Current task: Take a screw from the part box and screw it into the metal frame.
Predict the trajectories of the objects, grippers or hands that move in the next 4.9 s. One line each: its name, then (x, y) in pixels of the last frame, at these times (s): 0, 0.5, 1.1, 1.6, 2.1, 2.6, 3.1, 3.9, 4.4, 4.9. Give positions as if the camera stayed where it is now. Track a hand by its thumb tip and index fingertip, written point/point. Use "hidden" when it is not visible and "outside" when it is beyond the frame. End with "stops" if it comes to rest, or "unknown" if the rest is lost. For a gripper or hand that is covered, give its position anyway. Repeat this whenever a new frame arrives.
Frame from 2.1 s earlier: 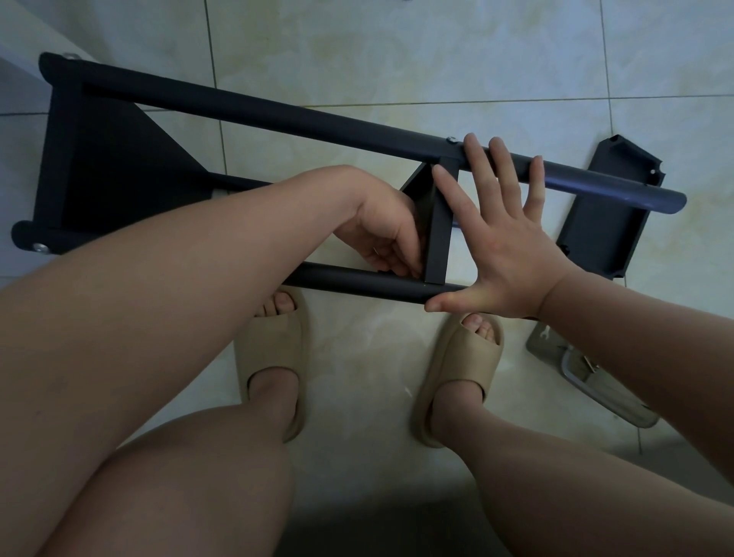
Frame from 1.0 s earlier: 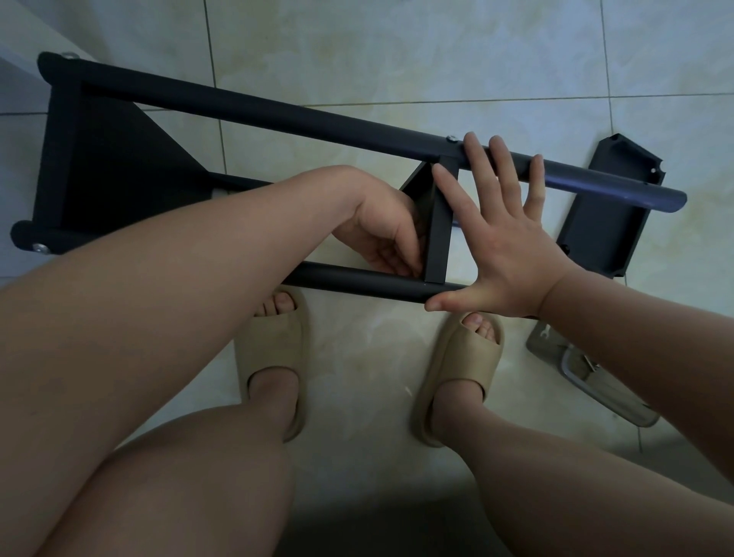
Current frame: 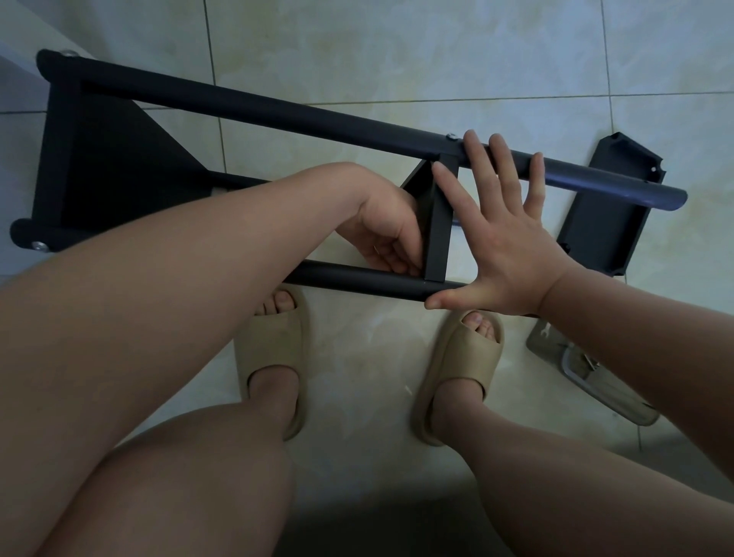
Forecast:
black metal shelf frame: (435, 215) (435, 215) (434, 228) (442, 215) (420, 218) (392, 156) (392, 159) (395, 162) (393, 157) (477, 222)
left hand: (417, 269)/(427, 271) (412, 269)/(429, 271) (415, 247)/(397, 257) (366, 234)/(363, 222) (338, 129)/(374, 105) (316, 50)/(352, 28) (384, 123)/(373, 102) (407, 207)/(398, 224) (407, 207)/(386, 224) (475, 205)/(469, 195)
right hand: (414, 291)/(434, 164) (415, 294)/(436, 164) (420, 295)/(437, 158) (448, 274)/(457, 177) (463, 202)/(498, 100) (403, 74)/(427, 21) (419, 140)/(430, 89) (434, 257)/(434, 245) (441, 237)/(440, 221) (511, 271)/(521, 239)

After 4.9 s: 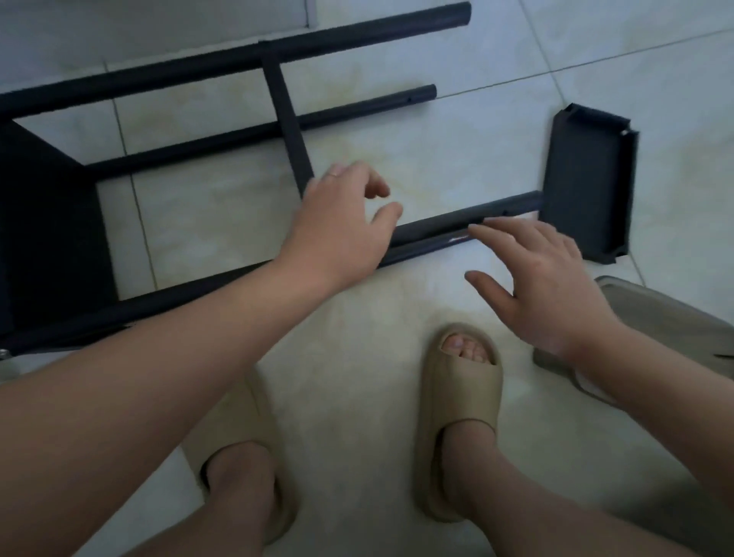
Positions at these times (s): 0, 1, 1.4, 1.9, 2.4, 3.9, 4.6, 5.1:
black metal shelf frame: (289, 144) (289, 144) (289, 144) (289, 144) (289, 144) (294, 173) stops
translucent plastic part box: (654, 333) (638, 350) (609, 340) (591, 314) stops
silver screw: hidden hidden hidden (599, 315) (492, 223) (333, 266) (325, 261) (325, 261)
left hand: (397, 199)/(388, 191) (568, 328)/(570, 329) (556, 302)/(566, 302) (558, 297)/(557, 291) (420, 218)/(430, 222) (334, 216)/(322, 243) (328, 213)/(313, 246) (326, 212)/(301, 249)
right hand: (473, 273)/(477, 231) (589, 343)/(582, 322) (559, 306)/(542, 290) (584, 312)/(588, 311) (496, 224)/(504, 220) (340, 284)/(341, 281) (330, 268)/(330, 271) (329, 267)/(331, 271)

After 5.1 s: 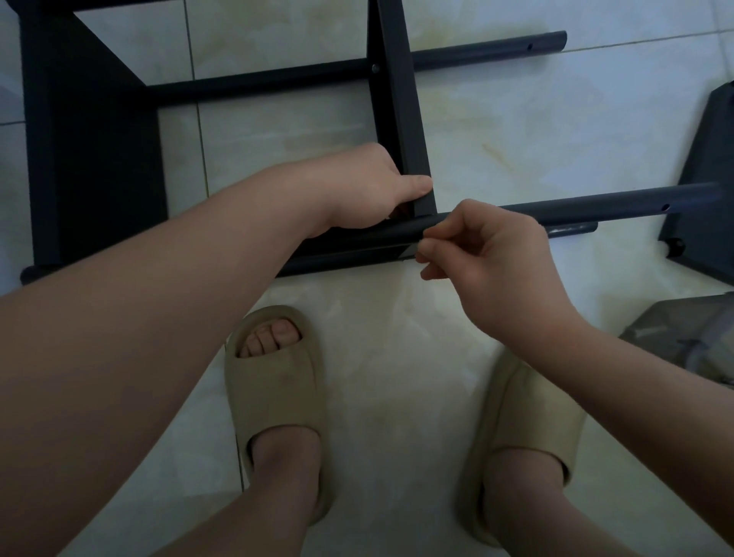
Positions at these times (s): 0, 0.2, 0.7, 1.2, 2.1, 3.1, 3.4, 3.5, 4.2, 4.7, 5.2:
translucent plastic part box: (688, 341) (688, 341) (688, 341) (688, 341) (688, 341) outside outside outside (647, 401) stops
small silver nut: (687, 324) (687, 324) (687, 324) (687, 324) (687, 324) (687, 324) (711, 315) (721, 312) outside (431, 172) hidden
left hand: (429, 175)/(388, 217) (431, 179)/(389, 213) (431, 179)/(401, 213) (423, 179)/(397, 213) (422, 165)/(394, 190) (713, 334)/(697, 311) (708, 334)/(701, 321) (706, 334)/(699, 321) (733, 193)/(724, 267) (454, 115)/(479, 156) (412, 157)/(387, 201)
right hand: (425, 244)/(433, 249) (420, 242)/(439, 249) (423, 236)/(438, 257) (415, 232)/(431, 251) (412, 237)/(440, 206) (725, 378)/(715, 342) (686, 332)/(661, 311) (685, 332)/(662, 320) outside (490, 178)/(481, 137) (418, 243)/(448, 227)

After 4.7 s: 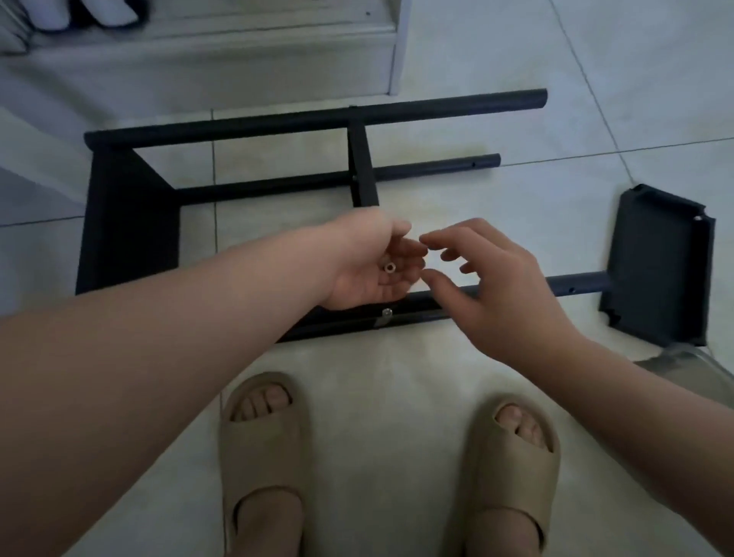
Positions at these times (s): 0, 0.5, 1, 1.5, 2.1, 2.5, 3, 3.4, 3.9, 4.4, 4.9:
black metal shelf frame: (364, 195) (369, 215) (400, 265) (398, 259) stops
silver screw: (387, 314) (385, 316) (387, 351) (389, 388) stops
left hand: (404, 228)/(422, 257) (380, 252)/(363, 284) (401, 317)/(375, 348) (367, 339)/(385, 351) (369, 322)/(385, 329) (380, 326)/(381, 326) (386, 333)/(390, 336) (387, 351)/(390, 355) (388, 357)/(394, 359) (385, 359)/(393, 360) (382, 359)/(388, 363)
right hand: (428, 274)/(420, 247) (384, 319)/(409, 305) (384, 393)/(419, 376) (379, 385)/(388, 280) stops

